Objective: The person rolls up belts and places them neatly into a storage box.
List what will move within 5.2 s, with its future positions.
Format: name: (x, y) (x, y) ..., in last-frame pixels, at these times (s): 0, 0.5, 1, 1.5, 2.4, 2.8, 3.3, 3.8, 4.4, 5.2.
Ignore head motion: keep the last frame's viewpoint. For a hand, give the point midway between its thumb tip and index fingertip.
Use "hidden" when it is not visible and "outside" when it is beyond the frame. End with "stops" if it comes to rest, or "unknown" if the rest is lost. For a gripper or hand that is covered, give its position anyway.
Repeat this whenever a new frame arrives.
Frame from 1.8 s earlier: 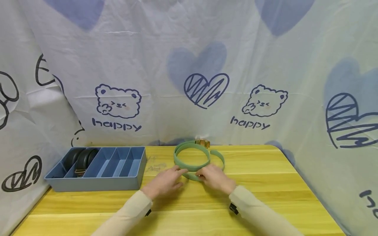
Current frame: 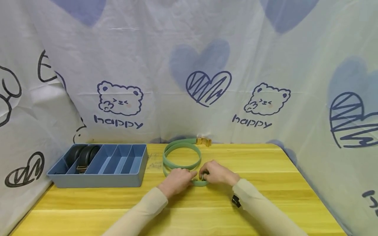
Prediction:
right hand: (199, 173) (197, 178) (195, 177) (195, 177) (191, 175) (197, 173) (196, 175) (196, 176) stops

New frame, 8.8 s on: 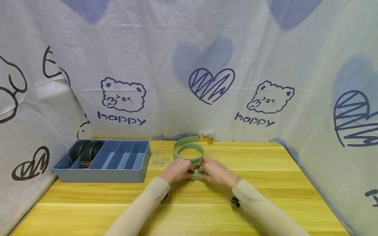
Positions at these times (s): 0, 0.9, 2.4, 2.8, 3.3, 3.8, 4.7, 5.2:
left hand: (194, 175) (195, 175) (193, 176) (194, 176) (191, 158) (181, 149) (177, 158) (177, 164)
right hand: (196, 174) (194, 175) (196, 177) (196, 178) (198, 178) (211, 176) (223, 162) (227, 157)

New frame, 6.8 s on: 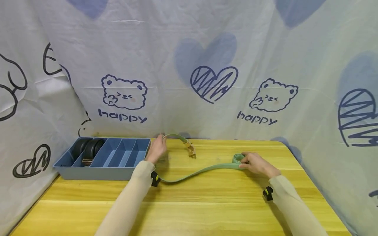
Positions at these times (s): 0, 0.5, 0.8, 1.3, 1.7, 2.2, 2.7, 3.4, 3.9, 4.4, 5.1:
green belt with gold buckle: (192, 169) (195, 161) (188, 159) (186, 161) (186, 160) (184, 161) (187, 159) (187, 159) (187, 160) (189, 162) (190, 164)
left hand: (165, 137) (184, 153) (202, 168) (202, 176) (200, 177) (198, 180) (197, 177) (196, 175) (195, 175) (193, 175) (193, 173)
right hand: (236, 164) (231, 164) (219, 171) (208, 179) (205, 175) (201, 180) (200, 179) (197, 176) (196, 175) stops

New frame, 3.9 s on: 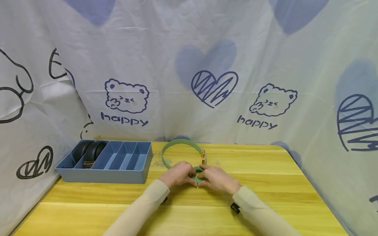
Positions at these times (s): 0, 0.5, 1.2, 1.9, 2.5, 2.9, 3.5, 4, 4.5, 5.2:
green belt with gold buckle: (188, 163) (190, 165) (191, 167) (191, 169) (191, 170) (190, 170) (191, 172) (189, 171) (190, 173) (191, 176)
left hand: (195, 179) (194, 178) (193, 176) (190, 177) (192, 179) (191, 179) (189, 180) (187, 180) (188, 184) (190, 185)
right hand: (196, 178) (196, 178) (195, 178) (193, 178) (192, 180) (191, 178) (191, 180) (187, 179) (187, 183) (191, 186)

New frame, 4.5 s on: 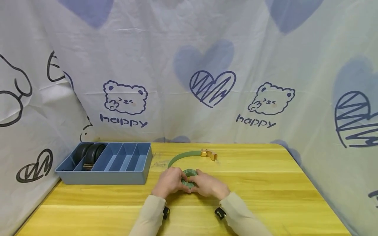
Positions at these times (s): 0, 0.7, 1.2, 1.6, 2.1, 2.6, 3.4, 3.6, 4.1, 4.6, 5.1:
green belt with gold buckle: (190, 173) (191, 176) (193, 178) (193, 179) (194, 179) (197, 177) (195, 176) (194, 175) stops
right hand: (187, 183) (191, 186) (190, 188) (192, 188) (197, 185) (198, 183) (195, 179) (195, 180) (194, 180) (194, 180) (191, 180)

